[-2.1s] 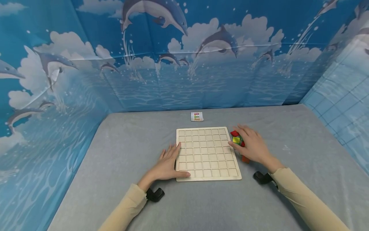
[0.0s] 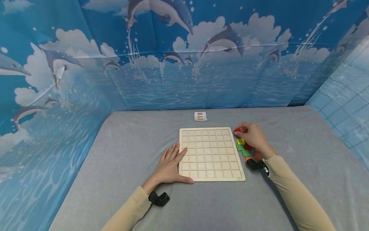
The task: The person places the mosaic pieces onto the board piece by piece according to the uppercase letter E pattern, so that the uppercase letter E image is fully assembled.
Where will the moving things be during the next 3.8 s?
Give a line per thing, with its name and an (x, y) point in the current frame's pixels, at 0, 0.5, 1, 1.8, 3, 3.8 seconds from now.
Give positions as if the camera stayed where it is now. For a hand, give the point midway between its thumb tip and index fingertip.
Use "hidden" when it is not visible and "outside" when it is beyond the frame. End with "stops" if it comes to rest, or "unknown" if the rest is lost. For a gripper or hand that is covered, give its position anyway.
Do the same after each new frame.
red square tile: (239, 130) (218, 131) (203, 135) (199, 137) stops
right hand: (241, 132) (223, 131) (209, 134) (205, 136) (214, 135) (248, 132)

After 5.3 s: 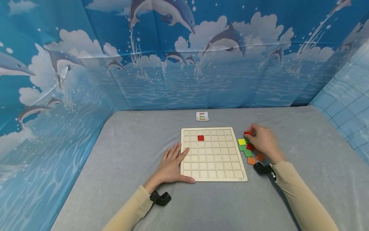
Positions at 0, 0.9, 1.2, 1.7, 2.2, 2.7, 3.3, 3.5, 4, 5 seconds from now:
red square tile: (248, 133) (219, 137) (212, 137) (208, 138) stops
right hand: (252, 135) (224, 137) (218, 137) (215, 138) (214, 137) (214, 137) (215, 138) (218, 140) (243, 143) (256, 147)

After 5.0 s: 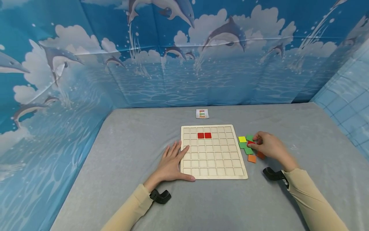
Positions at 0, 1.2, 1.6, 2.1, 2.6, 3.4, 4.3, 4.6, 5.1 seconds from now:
red square tile: (251, 143) (243, 137) (224, 136) (215, 135) stops
right hand: (257, 144) (249, 139) (231, 136) (222, 135) (222, 134) (222, 137) (243, 137) (246, 139) (247, 140)

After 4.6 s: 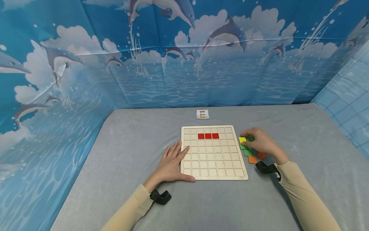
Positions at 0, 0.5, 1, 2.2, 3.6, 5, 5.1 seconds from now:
yellow square tile: (243, 139) (243, 139) (244, 139) (233, 138) (201, 142) stops
right hand: (246, 140) (247, 141) (248, 141) (238, 138) (209, 141) (233, 145) (236, 146)

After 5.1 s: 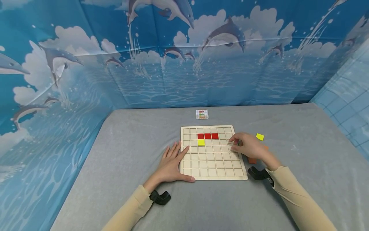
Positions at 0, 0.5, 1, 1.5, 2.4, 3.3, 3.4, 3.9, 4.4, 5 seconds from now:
green square tile: hidden (243, 146) (243, 145) (243, 145) (215, 147) (202, 149) stops
right hand: (236, 146) (246, 147) (247, 146) (248, 144) (222, 147) (209, 150) (209, 150) (208, 148) (209, 148) (210, 151)

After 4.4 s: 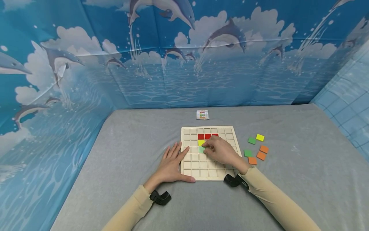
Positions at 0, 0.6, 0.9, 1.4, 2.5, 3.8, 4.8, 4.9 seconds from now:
green square tile: (248, 153) (248, 153) (248, 153) hidden (248, 152) (246, 149) (230, 146) (228, 146)
right hand: (209, 149) (210, 152) (216, 150) (235, 146) (252, 153) (250, 151) (236, 147) (233, 147)

